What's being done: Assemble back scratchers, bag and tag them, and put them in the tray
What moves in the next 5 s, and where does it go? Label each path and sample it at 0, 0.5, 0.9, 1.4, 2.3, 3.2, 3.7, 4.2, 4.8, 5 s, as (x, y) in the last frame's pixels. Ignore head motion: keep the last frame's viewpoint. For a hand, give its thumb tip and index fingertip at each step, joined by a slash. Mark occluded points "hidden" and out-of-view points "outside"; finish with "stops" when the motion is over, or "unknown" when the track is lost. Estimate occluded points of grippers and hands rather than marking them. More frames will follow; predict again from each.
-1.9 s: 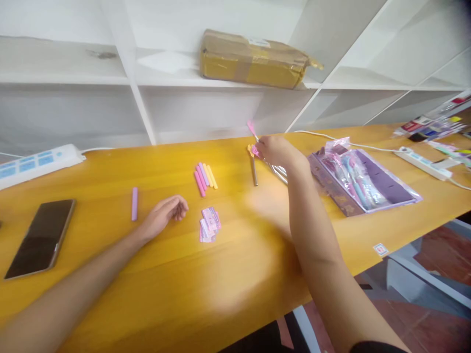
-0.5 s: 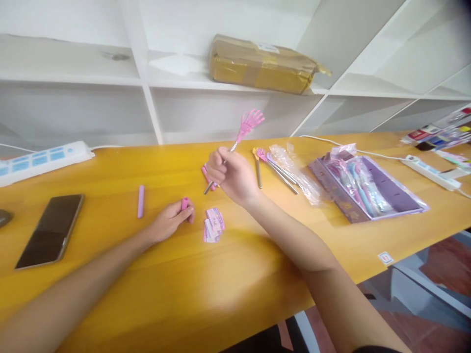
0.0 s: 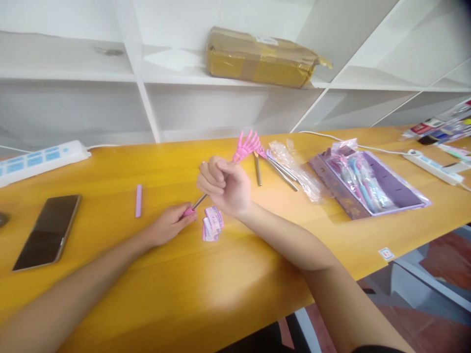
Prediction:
pink claw back scratcher with telescopic metal rod: (230, 165) (235, 179) (229, 175) (230, 179) (232, 191) (230, 189) (214, 182) (226, 184) stops
pink handle sleeve: (188, 211) (187, 210) (186, 208) (186, 207) (186, 209) (187, 212) (186, 208) (196, 218) stops
left hand: (197, 213)/(188, 221) (195, 212)/(186, 220) (194, 209)/(182, 219) (193, 208)/(182, 218) (193, 208)/(185, 218) (195, 212)/(183, 221) (193, 207)/(189, 219) (199, 217)/(195, 230) stops
right hand: (215, 161)/(223, 178) (209, 177)/(213, 194) (209, 182)/(216, 185) (206, 184)/(214, 190) (200, 199)/(207, 205) (203, 197)/(210, 202) (202, 177)/(195, 174) (246, 123)/(236, 136) (241, 128)/(236, 149) (242, 133)/(236, 152)

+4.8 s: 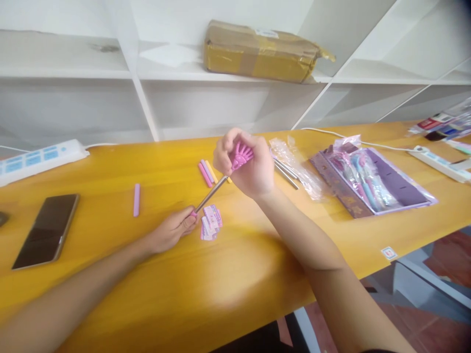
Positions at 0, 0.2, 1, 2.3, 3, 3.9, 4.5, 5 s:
pink claw back scratcher with telescopic metal rod: (219, 183) (219, 185) (221, 190) (220, 192) (221, 193) (218, 182) (211, 193) (203, 200)
right hand: (237, 125)/(232, 147) (238, 130)/(232, 150) (242, 137)/(236, 160) (253, 144)/(235, 170) (252, 146)/(237, 173) (249, 125)/(218, 164) (242, 145)/(212, 183) (222, 167)/(205, 196)

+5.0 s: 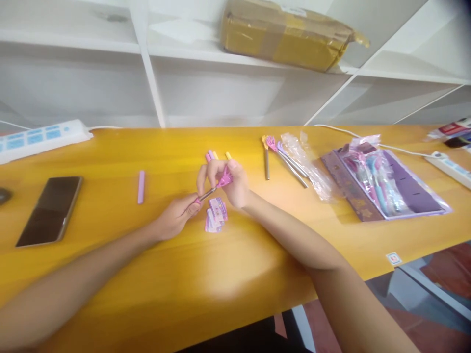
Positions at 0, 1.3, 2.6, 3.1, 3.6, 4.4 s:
pink claw back scratcher with telescopic metal rod: (212, 191) (207, 190) (336, 184) (337, 185) (317, 154) (208, 182)
pink handle sleeve: (197, 201) (190, 205) (191, 221) (193, 221) (189, 216) (191, 205)
left hand: (201, 203)/(195, 214) (200, 203)/(200, 214) (200, 226)/(181, 234) (201, 221)/(182, 230) (198, 216)/(179, 225) (197, 199)/(188, 216)
right hand: (238, 156)/(214, 187) (211, 163)/(197, 189) unknown

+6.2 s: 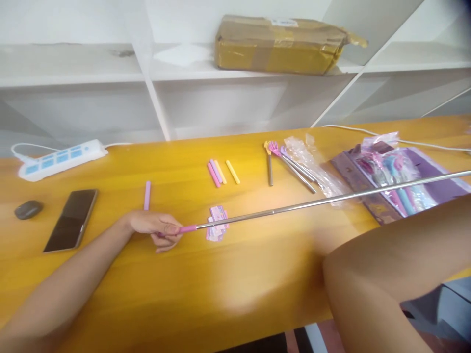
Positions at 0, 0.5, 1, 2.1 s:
pink claw back scratcher with telescopic metal rod: (324, 201) (326, 193) (300, 159) (196, 203)
pink handle sleeve: (185, 229) (185, 227) (183, 223) (184, 216)
left hand: (183, 230)/(164, 239) (183, 229)/(165, 237) (183, 226)/(166, 233) (188, 221)/(173, 230)

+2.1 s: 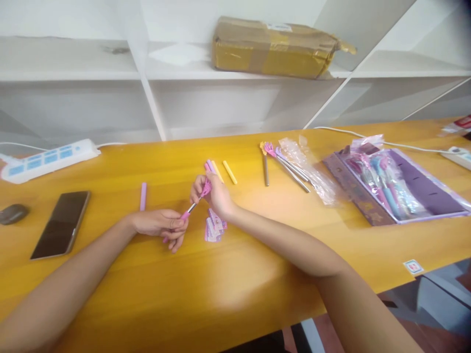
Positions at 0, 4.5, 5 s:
pink claw back scratcher with telescopic metal rod: (194, 205) (201, 197) (201, 198)
left hand: (186, 223)/(171, 232) (193, 214)/(183, 230) (192, 214)/(183, 231)

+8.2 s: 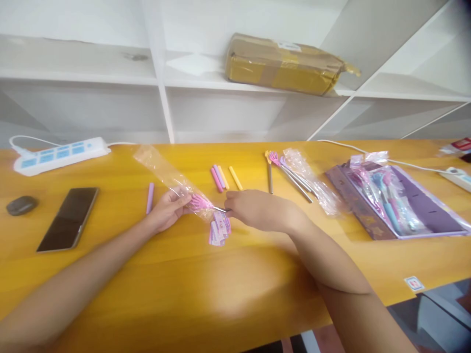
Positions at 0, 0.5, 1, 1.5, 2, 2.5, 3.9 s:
pink claw back scratcher with telescopic metal rod: (219, 209) (201, 198) (189, 197) (186, 193) (180, 185) (188, 183) (178, 188)
pink handle sleeve: (242, 221) (221, 211) (213, 210) (202, 213) (190, 203) (194, 203) (194, 203)
clear plastic bag: (173, 180) (168, 177) (161, 176) (169, 177) (179, 186) (187, 186) (174, 185)
left hand: (191, 196)/(189, 198) (185, 188)/(184, 189) (192, 196)/(189, 196) (193, 198)/(191, 198) (202, 210)/(198, 219) (203, 207)/(201, 215) (198, 201)/(200, 206)
right hand: (231, 212)/(236, 217) (224, 222)/(235, 222) (224, 228)/(229, 226) (214, 229)/(218, 217) (196, 227)/(204, 211) (201, 236)/(195, 224) (207, 219)/(209, 206)

